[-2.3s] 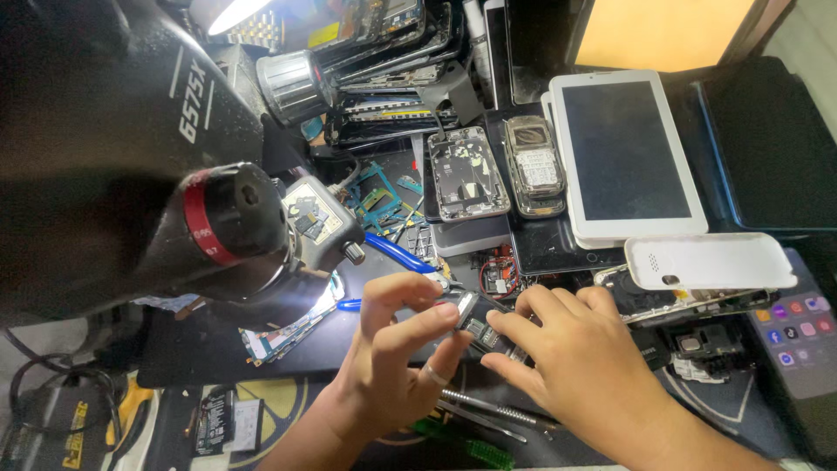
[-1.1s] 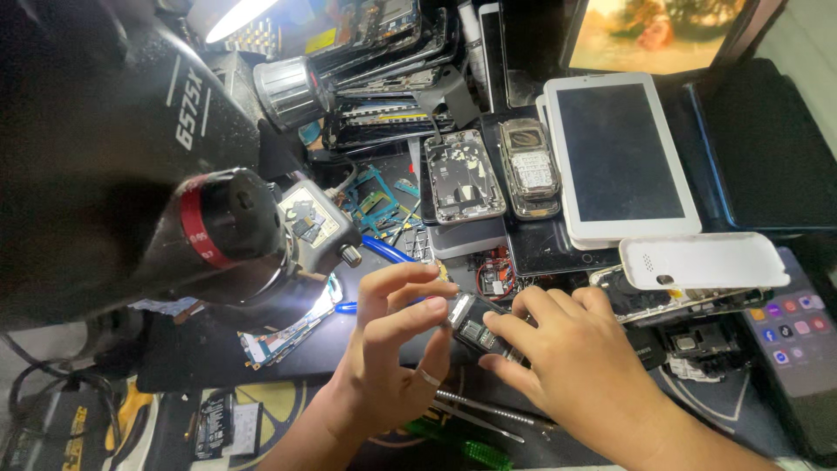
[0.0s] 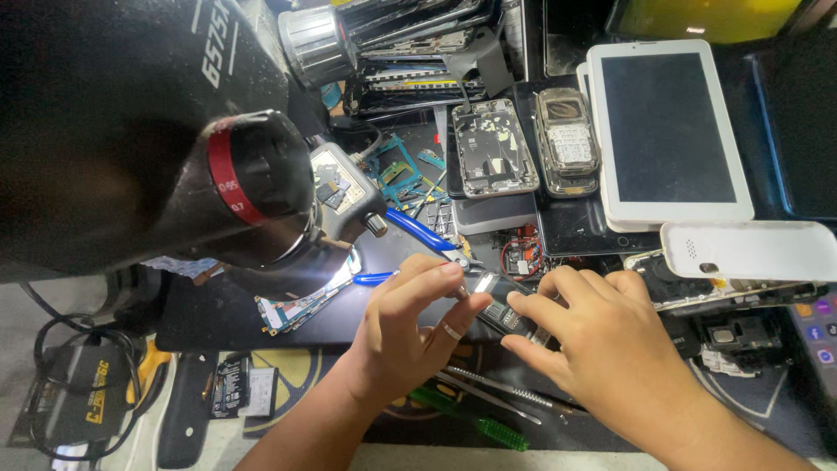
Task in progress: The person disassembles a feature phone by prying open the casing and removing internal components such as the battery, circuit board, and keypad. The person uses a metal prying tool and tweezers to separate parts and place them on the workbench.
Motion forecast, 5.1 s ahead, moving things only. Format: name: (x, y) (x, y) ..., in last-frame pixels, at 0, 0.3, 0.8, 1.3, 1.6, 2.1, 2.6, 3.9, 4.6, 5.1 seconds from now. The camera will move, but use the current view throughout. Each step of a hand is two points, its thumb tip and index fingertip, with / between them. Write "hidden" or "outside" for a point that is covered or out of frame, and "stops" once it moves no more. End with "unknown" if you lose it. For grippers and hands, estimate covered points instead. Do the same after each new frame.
white and black feature phone: (510, 309) (512, 308) (514, 306) (509, 311) (508, 310) (514, 311) (516, 309) (518, 305) (520, 306) (530, 320)
red-capped precision screwdriver: (458, 281) (460, 280) (467, 264) (463, 277) (455, 276) (440, 281) (440, 287) (435, 289) (436, 291) (512, 349)
left hand: (484, 301)/(446, 269) (485, 299)/(448, 268) (487, 313)/(467, 270) (475, 301)/(451, 263) (470, 294)/(440, 260) (465, 303)/(414, 262) (466, 307)/(411, 272) (467, 303)/(395, 285) (463, 305)/(394, 285) (507, 377)/(503, 381)
right hand: (511, 347)/(508, 298) (510, 346)/(509, 297) (514, 346)/(513, 298) (510, 349)/(512, 302) (510, 347)/(510, 301) (516, 350)/(511, 302) (519, 347)/(519, 310) (519, 343)/(518, 299) (522, 341)/(520, 302) (516, 345)/(522, 332)

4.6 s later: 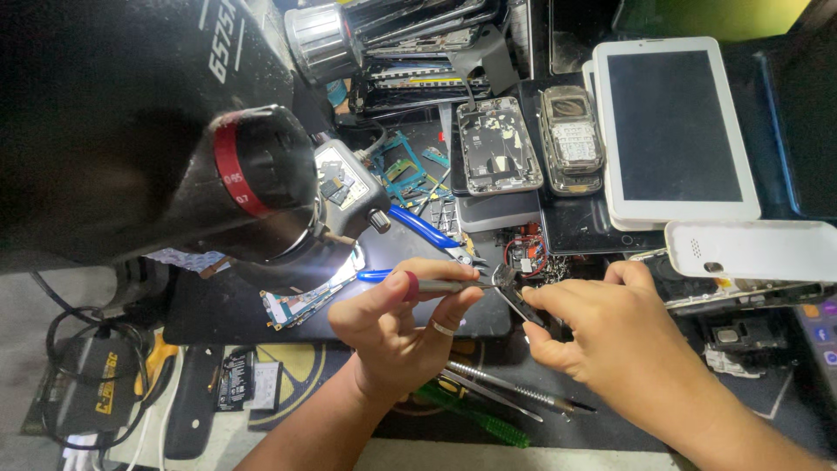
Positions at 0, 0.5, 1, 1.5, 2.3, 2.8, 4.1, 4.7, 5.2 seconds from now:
white and black feature phone: (526, 304) (536, 317) (524, 310) (517, 314) (509, 314) (503, 310) (665, 186) (599, 219) (551, 246)
red-capped precision screwdriver: (442, 287) (518, 345) (429, 291) (429, 296) (422, 301) (414, 298) (537, 377) (527, 385) (527, 385)
left hand: (469, 301)/(401, 280) (513, 373)/(509, 377) (463, 298)/(373, 295) (466, 302)/(376, 295) (456, 307)/(369, 294) (446, 308)/(363, 285) (506, 411)/(504, 401) (422, 387)/(435, 364) (475, 427)/(467, 422)
right hand: (528, 337)/(526, 299) (522, 342)/(528, 329) (522, 343)/(524, 314) (504, 321)/(526, 289) (545, 296)/(561, 260) (521, 354)/(525, 280) (718, 208)/(618, 211) (655, 228)/(570, 226) (595, 249)/(527, 255)

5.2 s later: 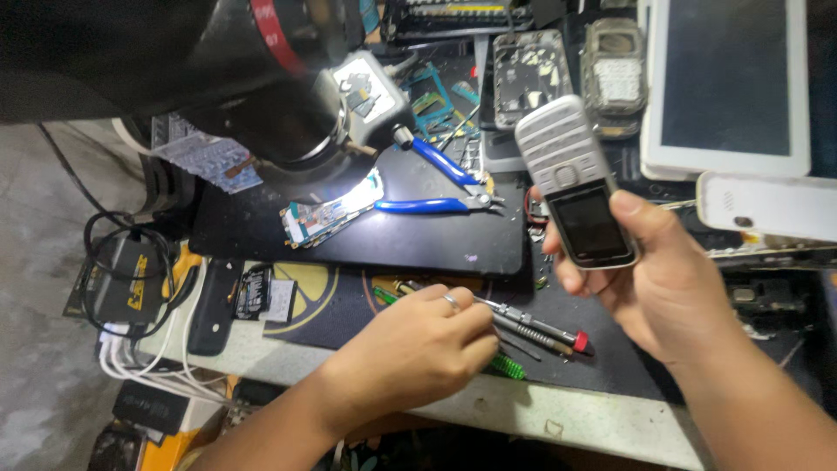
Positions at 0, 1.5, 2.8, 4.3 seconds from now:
white and black feature phone: (575, 186) (514, 237) (517, 246) (518, 256)
thin metal prying tool: (504, 340) (398, 264) (415, 254) (441, 235)
left hand: (476, 359)/(469, 354) (431, 249)/(436, 237) (460, 256)/(438, 240) (481, 242)/(458, 224)
right hand: (623, 191)/(549, 197) (530, 262)/(516, 231) (537, 265)/(513, 233) (547, 268)/(517, 232)

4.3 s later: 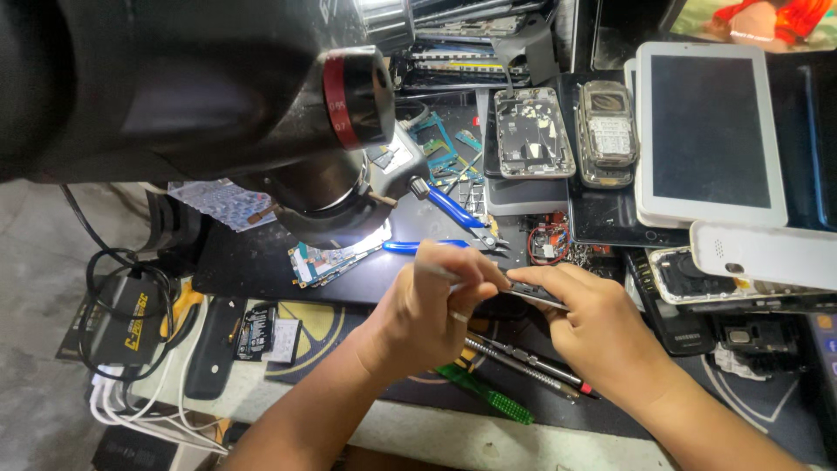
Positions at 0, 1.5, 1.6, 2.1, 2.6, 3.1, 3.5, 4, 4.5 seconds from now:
white and black feature phone: (521, 296) (523, 311) (516, 308) (517, 278) (521, 283) (518, 288) (520, 289) (537, 284) (577, 241)
thin metal prying tool: (451, 277) (470, 369) (444, 374) (401, 267) (401, 262) (416, 270) (413, 293) (437, 360) (520, 313)
left hand: (488, 283)/(469, 268) (508, 315)/(484, 322) (497, 290)/(475, 311) (443, 270)/(421, 255) (450, 270)/(434, 258) (461, 274)/(445, 265) (461, 286)/(447, 273) (500, 318)/(474, 304) (568, 301)/(559, 293)
right hand: (547, 308)/(518, 272) (542, 323)/(508, 286) (542, 320)/(509, 286) (547, 298)/(524, 268) (557, 303)/(526, 271) (542, 310)/(522, 271) (536, 307)/(523, 274) (530, 304)/(533, 272) (576, 281)/(564, 233)

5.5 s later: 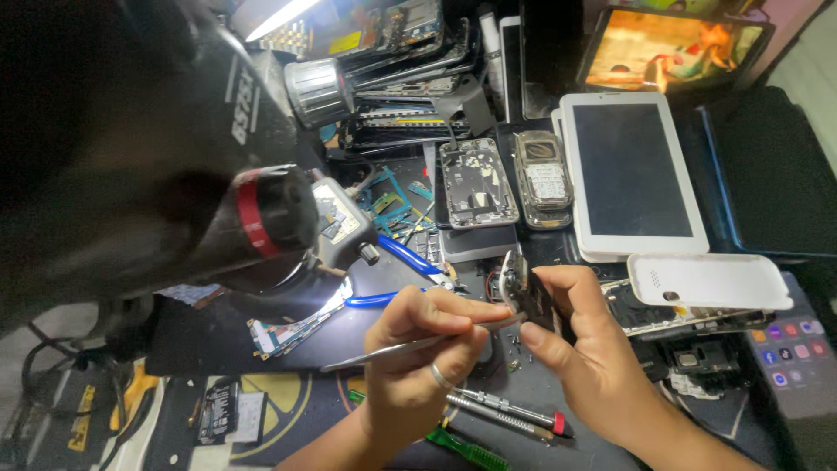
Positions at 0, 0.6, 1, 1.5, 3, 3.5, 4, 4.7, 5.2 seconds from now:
white and black feature phone: (528, 296) (532, 303) (534, 306) (533, 310) (531, 316) (513, 336) (510, 339) (497, 335) (507, 279)
thin metal prying tool: (412, 345) (397, 390) (395, 382) (376, 320) (393, 395) (369, 342) (362, 316) (372, 362) hidden
left hand: (473, 339)/(461, 331) (460, 350)/(444, 337) (461, 341)/(441, 336) (446, 323)/(429, 312) (463, 357)/(462, 351) (445, 333)/(428, 322) (427, 321)/(402, 304) (459, 348)/(439, 355) (483, 392)/(467, 391)
right hand: (525, 329)/(530, 283) (517, 332)/(541, 277) (511, 338)/(559, 272) (510, 338)/(556, 272) (504, 336)/(551, 278) (488, 354)/(525, 297) (500, 365)/(523, 303) (507, 353)/(513, 319) (541, 330)/(580, 265)

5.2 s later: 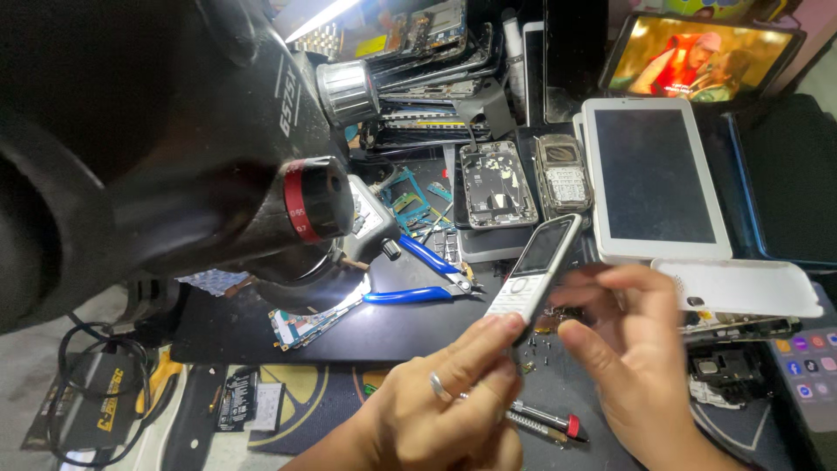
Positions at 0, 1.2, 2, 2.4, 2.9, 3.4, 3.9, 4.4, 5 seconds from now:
white and black feature phone: (534, 275) (546, 291) (549, 291) (545, 294) (546, 296) (542, 294) (534, 307) (527, 310) (527, 310)
thin metal prying tool: hidden (438, 396) (500, 424) (426, 351) (423, 343) (486, 412) (436, 406) (449, 405) (403, 299)
left hand: (509, 385)/(493, 384) (518, 341)/(499, 345) (535, 351)/(526, 366) (513, 327)/(497, 336) (509, 332)/(486, 337) (514, 352)/(519, 360) (510, 338)/(487, 355) (512, 332)/(495, 344) (476, 301)/(453, 298)
right hand: (565, 327)/(603, 265) (516, 347)/(534, 273) (523, 341)/(542, 285) (509, 344)/(535, 286) (517, 346)/(532, 275) (524, 343)/(527, 281) (511, 345)/(540, 282) (506, 356)/(537, 282) (509, 355)/(547, 281)

